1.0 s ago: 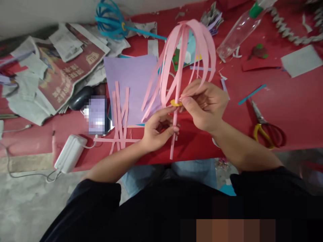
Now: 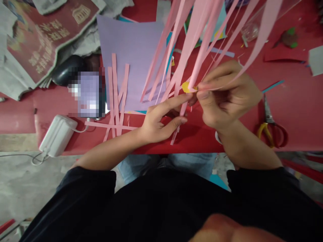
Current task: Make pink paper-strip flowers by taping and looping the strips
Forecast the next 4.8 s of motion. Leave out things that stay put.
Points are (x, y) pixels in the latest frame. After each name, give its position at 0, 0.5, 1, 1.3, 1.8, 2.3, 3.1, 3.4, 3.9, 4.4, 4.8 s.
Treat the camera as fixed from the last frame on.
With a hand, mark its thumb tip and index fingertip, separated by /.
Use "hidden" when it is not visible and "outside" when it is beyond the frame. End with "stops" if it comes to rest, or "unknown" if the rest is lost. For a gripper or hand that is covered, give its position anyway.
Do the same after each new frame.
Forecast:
pink paper-strip flower with stem: (202, 50) (207, 50) (210, 56) (212, 57) (210, 59) (209, 58) (185, 57) (185, 59) (192, 56) (190, 59) (187, 58)
left hand: (188, 123)/(194, 94) (188, 124)/(194, 102) (188, 126)/(198, 106) (188, 128)/(195, 110) (187, 135)/(183, 113) (189, 134)/(185, 114) (187, 123)/(177, 99) (185, 116)/(175, 99) (187, 123)/(178, 102) (188, 120)/(179, 101) (187, 119)/(178, 100)
right hand: (196, 92)/(196, 87) (195, 104)/(194, 100) (198, 109)/(198, 99) (188, 105)/(191, 103) (190, 108)/(194, 104) (198, 116)/(198, 100) (194, 93)/(191, 84) (186, 88)/(183, 81) (187, 84)/(186, 81) (198, 86)/(186, 80) (186, 85)/(183, 80)

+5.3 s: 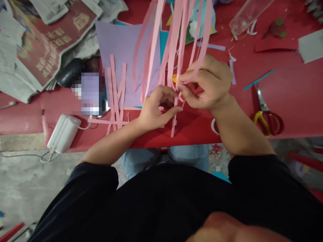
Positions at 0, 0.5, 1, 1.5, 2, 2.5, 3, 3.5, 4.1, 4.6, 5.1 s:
pink paper-strip flower with stem: (180, 52) (183, 50) (168, 49) (151, 51) (140, 45) (141, 45) (135, 49) (134, 49) (134, 53) (132, 52) (132, 58)
left hand: (183, 112)/(175, 97) (183, 115)/(171, 101) (174, 97)/(163, 84) (167, 89)/(148, 83) (149, 69)/(137, 57) (149, 68)/(147, 72) (147, 75)/(150, 75) (154, 79)/(155, 75) (148, 77)/(148, 77) (148, 79)/(149, 76) (148, 79)/(147, 80)
right hand: (180, 87)/(178, 81) (182, 84)/(180, 77) (173, 93)/(175, 74) (169, 89)/(174, 87) (161, 92)/(166, 95) (159, 92)/(165, 94) (157, 97)/(165, 98) (156, 97)/(164, 98) (157, 98)/(164, 100) (158, 97)/(163, 99) (158, 102)/(160, 103)

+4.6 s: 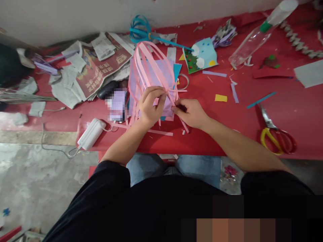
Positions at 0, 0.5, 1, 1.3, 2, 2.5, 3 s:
pink paper-strip flower with stem: (156, 78) (155, 81) (154, 81) (155, 81) (165, 89) stops
left hand: (165, 95)/(166, 93) (165, 95)/(164, 96) (169, 97)/(164, 96) (169, 98)/(164, 95) (166, 91)/(162, 85) (165, 92)/(164, 90) (163, 92)/(159, 90)
right hand: (171, 109)/(174, 111) (170, 112)/(172, 114) (171, 112)/(172, 115) (171, 113)/(172, 115) (171, 110)/(180, 115) (173, 107)/(180, 113) (176, 104)/(180, 108)

